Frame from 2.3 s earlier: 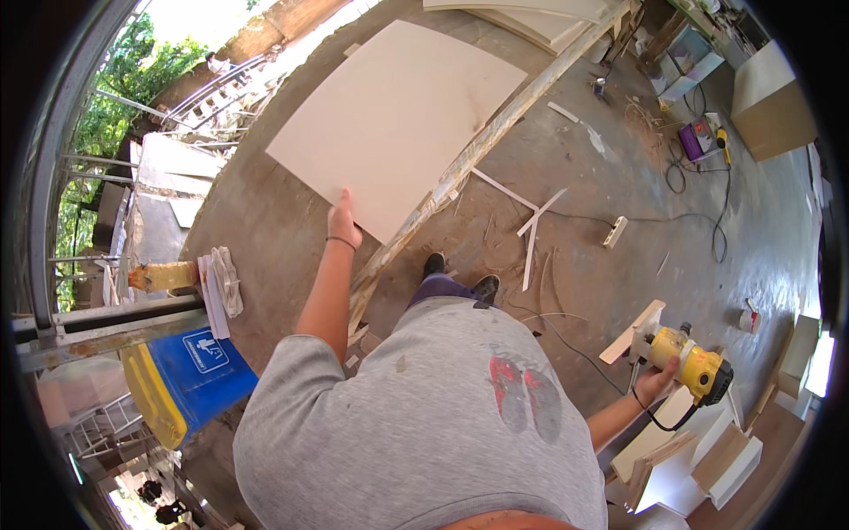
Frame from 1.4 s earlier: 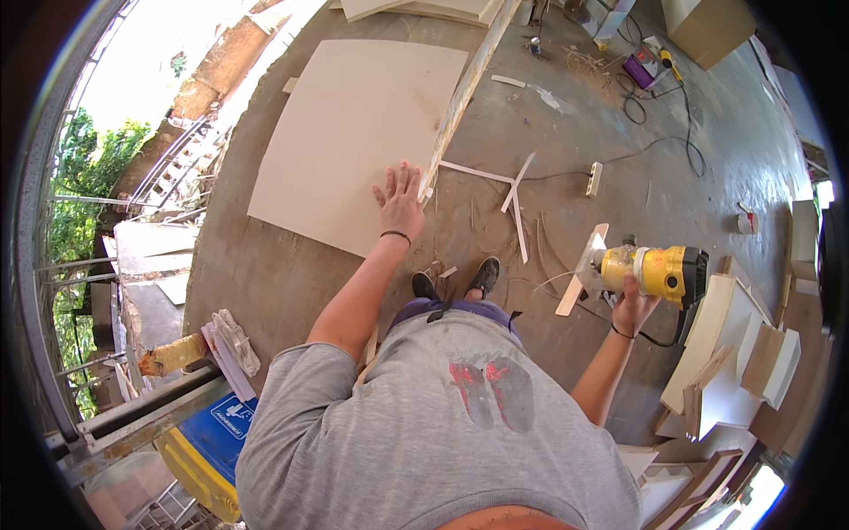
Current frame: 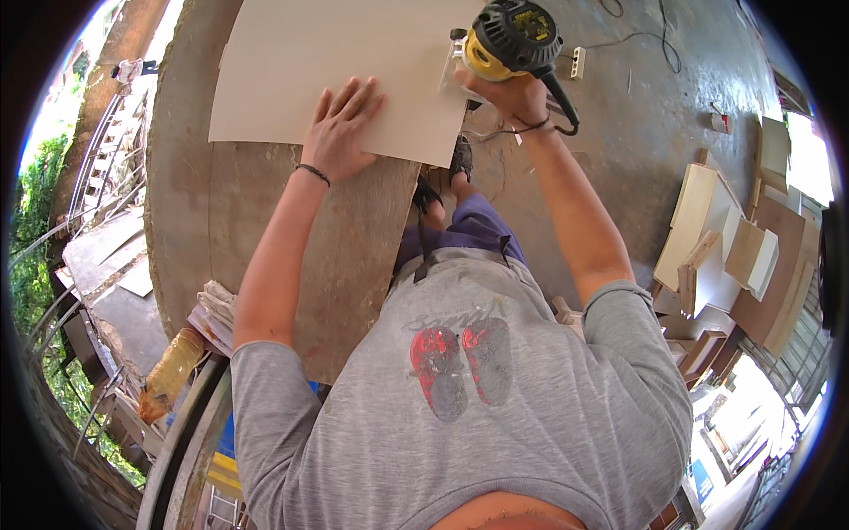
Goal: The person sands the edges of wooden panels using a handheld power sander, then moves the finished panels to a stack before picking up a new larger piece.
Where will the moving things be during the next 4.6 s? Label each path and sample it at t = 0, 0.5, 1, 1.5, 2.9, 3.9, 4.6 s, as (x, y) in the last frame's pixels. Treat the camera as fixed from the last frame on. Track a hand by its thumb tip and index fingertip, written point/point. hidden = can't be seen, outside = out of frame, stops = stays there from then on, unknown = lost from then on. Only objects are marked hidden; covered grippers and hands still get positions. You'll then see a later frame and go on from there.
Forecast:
yellow and black handheld power tool: (504, 44) (497, 81) (480, 143) (469, 178) (490, 137) outside outside
left hand: (363, 142)/(382, 96) (366, 139)/(382, 95) (368, 138)/(384, 93) (367, 142)/(379, 91) (398, 38)/(364, 10) (392, 47)/(361, 19) (385, 59)/(356, 29)
right hand: (457, 78)/(473, 52) (449, 114)/(461, 91) (439, 164)/(444, 145) (437, 202)/(443, 168) (450, 149)/(458, 122) (469, 9)/outside outside

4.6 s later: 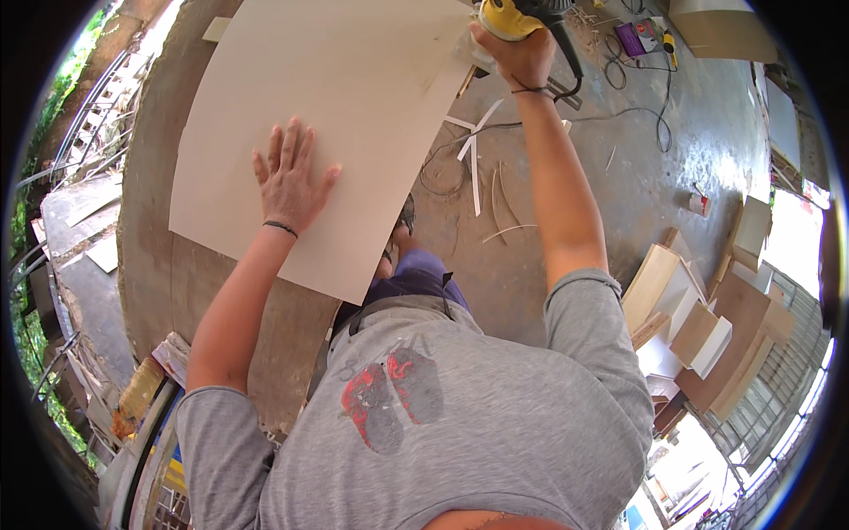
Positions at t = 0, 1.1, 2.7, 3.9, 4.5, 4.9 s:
white rectangular wooden panel: (316, 135) (316, 135) (316, 135) (316, 135) (316, 135) (300, 154)
yellow and black handheld power tool: (515, 13) (587, 14) (480, 104) (566, 9) (620, 185) (605, 204)
left hand: (330, 167)/(308, 128) (410, 148)/(407, 106) (398, 58)/(384, 27) (420, 67)/(402, 29) (479, 48)/(471, 28) (393, 236)/(405, 190)
right hand: (473, 31)/(494, 18) (541, 23)/(567, 14) (428, 132)/(442, 105) (523, 20)/(546, 12) (583, 173)/(615, 164) (574, 197)/(616, 184)

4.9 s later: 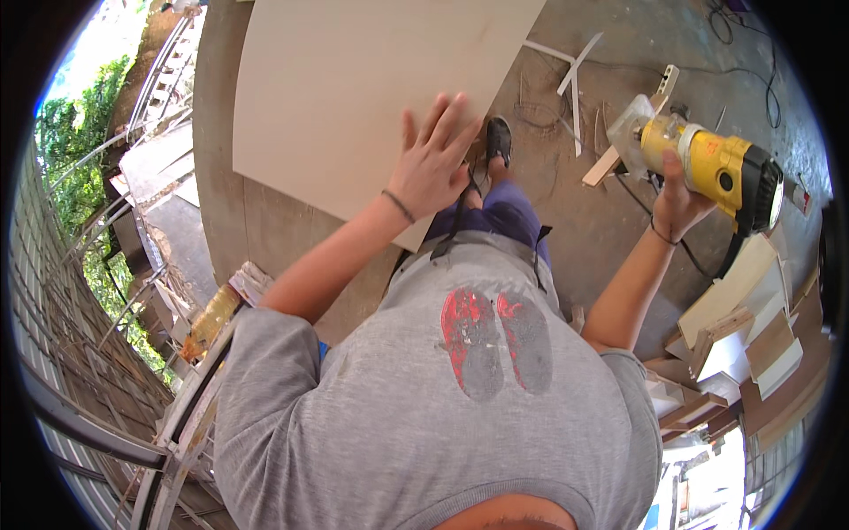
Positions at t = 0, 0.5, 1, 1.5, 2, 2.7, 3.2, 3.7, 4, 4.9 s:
white rectangular wooden panel: (371, 82) (368, 89) (357, 61) (345, 41) (349, 37) (352, 13) (353, 31) (356, 47) (360, 46) (380, 21)
yellow and black handheld power tool: (706, 162) (680, 203) (686, 288) (680, 287) (690, 286) (690, 293) (679, 287) (595, 150) (609, 169) (562, 118)
left hand: (465, 165)/(477, 117) (432, 225)/(439, 184) (356, 230)/(365, 199) (252, 167)/(245, 165) (235, 145)/(248, 157) (510, 63)/(476, 3) (484, 127)/(490, 79) (333, 119)/(296, 108) (284, 119)/(267, 131) (382, 143)/(351, 96)
right hand: (670, 145)/(720, 140) (623, 192)/(685, 170) (632, 267)/(688, 254) (636, 271)/(689, 260) (652, 271)/(700, 260) (651, 277)/(703, 272) (631, 268)/(680, 256) (523, 172)/(558, 141) (536, 174)/(581, 142) (498, 144)/(533, 107)

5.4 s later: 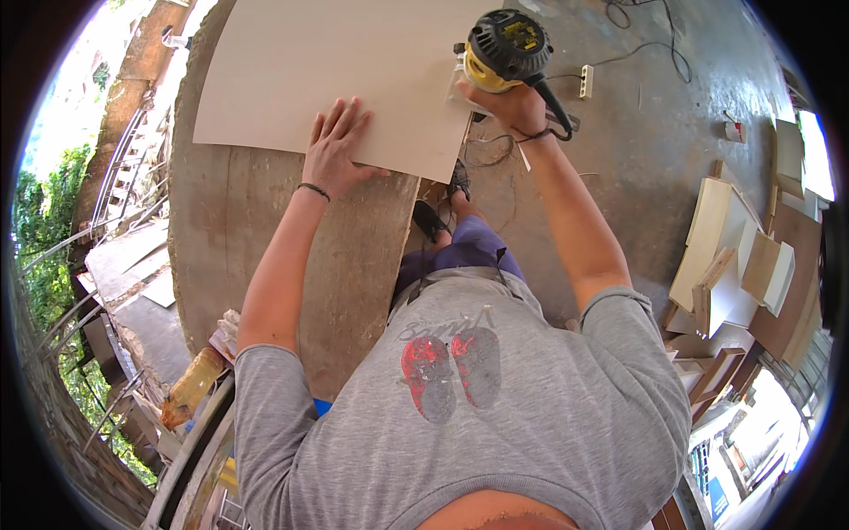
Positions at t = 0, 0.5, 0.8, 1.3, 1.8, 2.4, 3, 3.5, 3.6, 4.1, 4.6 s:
yellow and black handheld power tool: (501, 54) (504, 67) (500, 99) (486, 151) (475, 182) (572, 196) (483, 171) (502, 133) (506, 109) (511, 52) outside
left hand: (385, 171)/(369, 110) (389, 167)/(375, 107) (389, 164)/(375, 106) (393, 163)/(376, 105) (391, 159)/(376, 103) (448, 178)/(444, 133) (410, 102)/(391, 69) (418, 61)/(384, 30) (419, 61)/(385, 31) (416, 66)/(383, 35) (409, 71)/(379, 40)
right hand: (463, 87)/(478, 61) (458, 102)/(476, 74) (452, 133)/(467, 109) (440, 180)/(450, 157) (434, 210)/(444, 188) (516, 206)/(545, 179) (449, 189)/(464, 155) (458, 149)/(463, 130) (459, 128)/(466, 108) (467, 82)/(480, 56) (478, 27)/(498, 2)

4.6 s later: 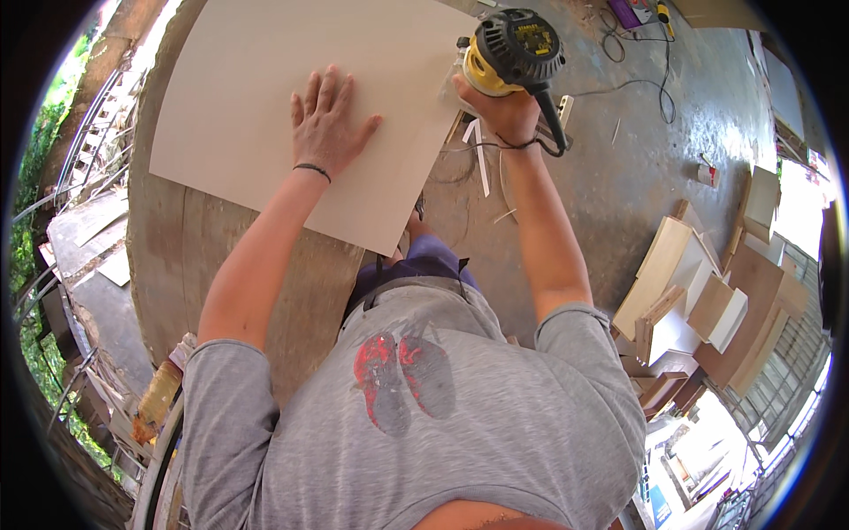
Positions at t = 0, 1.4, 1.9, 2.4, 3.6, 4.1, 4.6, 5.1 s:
white rectangular wooden panel: (308, 106) (308, 106) (308, 106) (308, 106) (308, 106) (308, 106) (308, 106) (295, 93)
yellow and black handheld power tool: (508, 56) (622, 80) (633, 198) (475, 197) (495, 107) (528, 21) (573, 14) (628, 166)
left hand: (373, 115)/(347, 74) (443, 112)/(437, 76) (467, 51)/(460, 44) (416, 40)/(418, 21) (409, 45)/(424, 35) (410, 46)/(423, 35) (431, 71)/(423, 36) (473, 60)/(458, 37)
right hand: (455, 84)/(485, 56) (577, 78)/(597, 69) (592, 185)/(626, 175) (469, 185)/(472, 156) (447, 123)/(455, 109) (478, 45)/(502, 23) (529, 25)/(552, 12) (594, 158)/(633, 151)

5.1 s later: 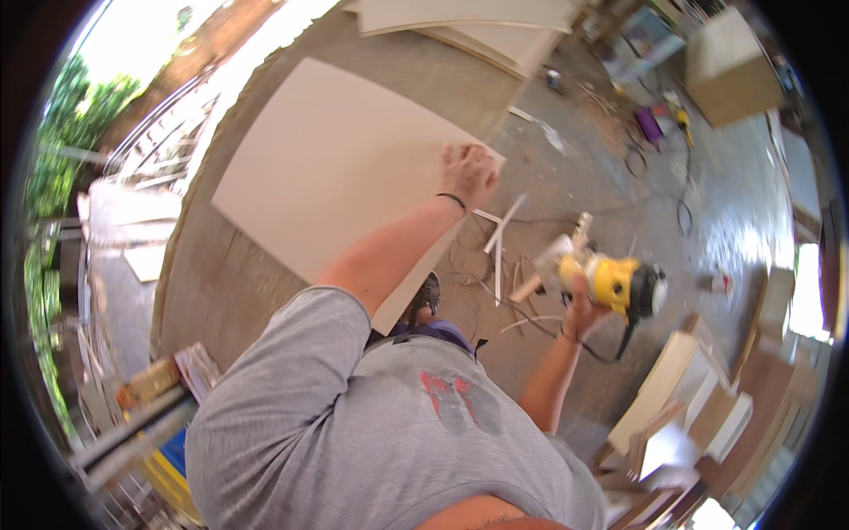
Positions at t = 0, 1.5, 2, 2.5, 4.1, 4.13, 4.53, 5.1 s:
white rectangular wooden panel: (348, 179) (351, 172) (385, 167) (378, 152) (383, 198) stops
yellow and black handheld power tool: (610, 282) (610, 390) (594, 428) (566, 377) (489, 261) (487, 262) (473, 270) (456, 282)
left hand: (493, 180)/(484, 158) (241, 169)/(256, 193) (312, 105)/(301, 125) (307, 136)/(284, 131) (368, 292)/(374, 251) stops
right hand: (579, 275)/(618, 268) (598, 377)/(625, 383) (570, 420)/(605, 421) (525, 369)/(557, 362) (440, 278)/(468, 257) (439, 278)/(468, 258) (426, 286)/(449, 264) (410, 299)/(426, 279)

